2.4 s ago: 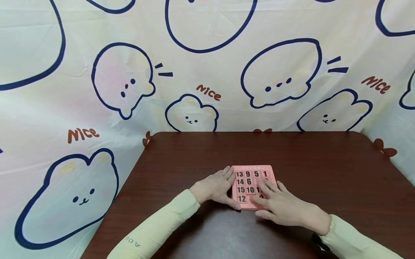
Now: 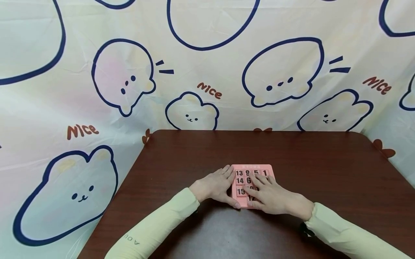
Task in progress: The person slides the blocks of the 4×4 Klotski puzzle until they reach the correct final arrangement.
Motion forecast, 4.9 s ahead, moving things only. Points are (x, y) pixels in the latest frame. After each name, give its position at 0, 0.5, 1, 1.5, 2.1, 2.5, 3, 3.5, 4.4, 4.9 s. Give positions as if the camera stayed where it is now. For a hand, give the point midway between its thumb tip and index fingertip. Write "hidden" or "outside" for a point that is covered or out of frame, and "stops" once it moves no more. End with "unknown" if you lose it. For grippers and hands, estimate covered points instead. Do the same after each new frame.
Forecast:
pink number 14 tile: (240, 181) (240, 181) (240, 181) (240, 181) (241, 188) stops
pink number 13 tile: (239, 173) (239, 173) (239, 173) (239, 173) (239, 173) (239, 173) (239, 173) (240, 181) stops
pink number 9 tile: (248, 173) (248, 173) (248, 173) (248, 173) (248, 173) (248, 173) (248, 173) (248, 173) (243, 174) (239, 173)
right hand: (241, 196) (241, 200) (240, 186) (240, 186) (239, 192) (239, 185) (238, 178) (238, 187) (241, 180) (238, 180)

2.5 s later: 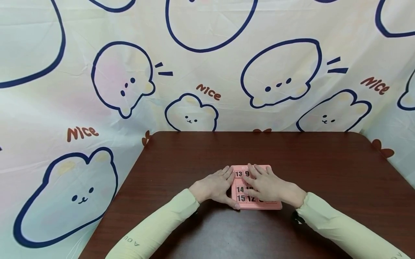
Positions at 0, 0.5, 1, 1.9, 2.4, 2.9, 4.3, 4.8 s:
pink number 9 tile: (248, 173) (248, 173) (248, 173) (243, 174) (239, 174) stops
right hand: (239, 185) (237, 179) (237, 187) (240, 180) (237, 181) (252, 180) (261, 180) (255, 181)

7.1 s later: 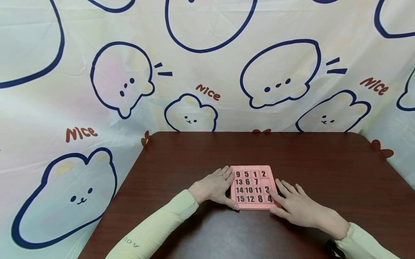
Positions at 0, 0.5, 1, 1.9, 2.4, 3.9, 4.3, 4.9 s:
pink number 12 tile: (250, 199) (250, 199) (250, 199) (250, 199) (250, 199) (251, 199) (260, 198) hidden
pink number 3 tile: (267, 190) (266, 184) stops
pink number 4 tile: (270, 199) (270, 199) (270, 199) (267, 189) hidden hidden (268, 189) hidden
pink number 8 tile: (260, 199) (260, 199) (260, 199) (260, 199) (260, 198) hidden (270, 199) (270, 199)
right hand: (265, 200) (263, 194) (264, 196) (264, 200) (256, 207) (248, 208) (258, 208) (242, 203)

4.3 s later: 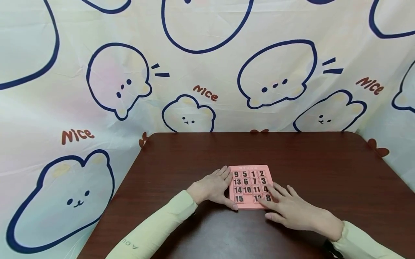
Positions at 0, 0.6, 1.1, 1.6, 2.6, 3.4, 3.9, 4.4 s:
pink number 15 tile: (239, 199) (239, 199) (245, 199) (249, 199) stops
pink number 14 tile: (238, 190) (238, 190) (238, 190) (238, 190) (239, 198) stops
right hand: (257, 208) (240, 204) (240, 207) (244, 202) (238, 204) (236, 188) (237, 195) (235, 182)

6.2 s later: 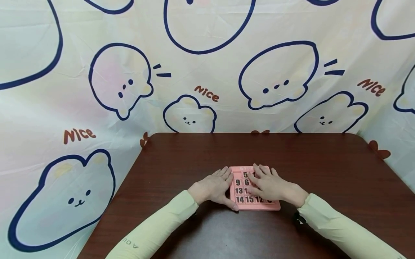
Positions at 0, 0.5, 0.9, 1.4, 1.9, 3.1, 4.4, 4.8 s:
pink number 2 tile: (262, 174) (262, 174) (262, 174) (262, 174) hidden (257, 174) stops
right hand: (243, 181) (235, 182) (244, 181) (249, 181) (242, 182) (253, 181) (259, 190) (258, 186)

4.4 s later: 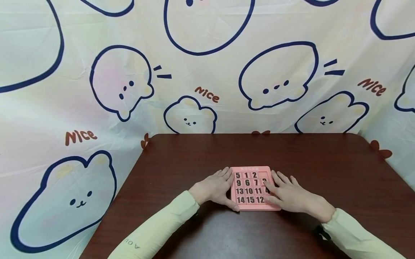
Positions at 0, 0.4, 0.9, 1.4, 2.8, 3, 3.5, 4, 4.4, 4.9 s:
pink number 12 tile: (260, 200) (260, 200) (260, 200) (260, 200) (260, 200) (260, 200) (260, 200) (260, 200) (261, 200) (269, 200)
pink number 4 tile: (267, 191) (267, 191) (267, 191) (267, 190) (265, 182) stops
pink number 8 tile: (270, 200) (270, 200) (270, 200) (270, 200) (270, 199) (270, 199) (267, 191) stops
right hand: (260, 190) (258, 186) (258, 185) (262, 197) (266, 209) (266, 210) (263, 201) (256, 206) (256, 211) (264, 209)

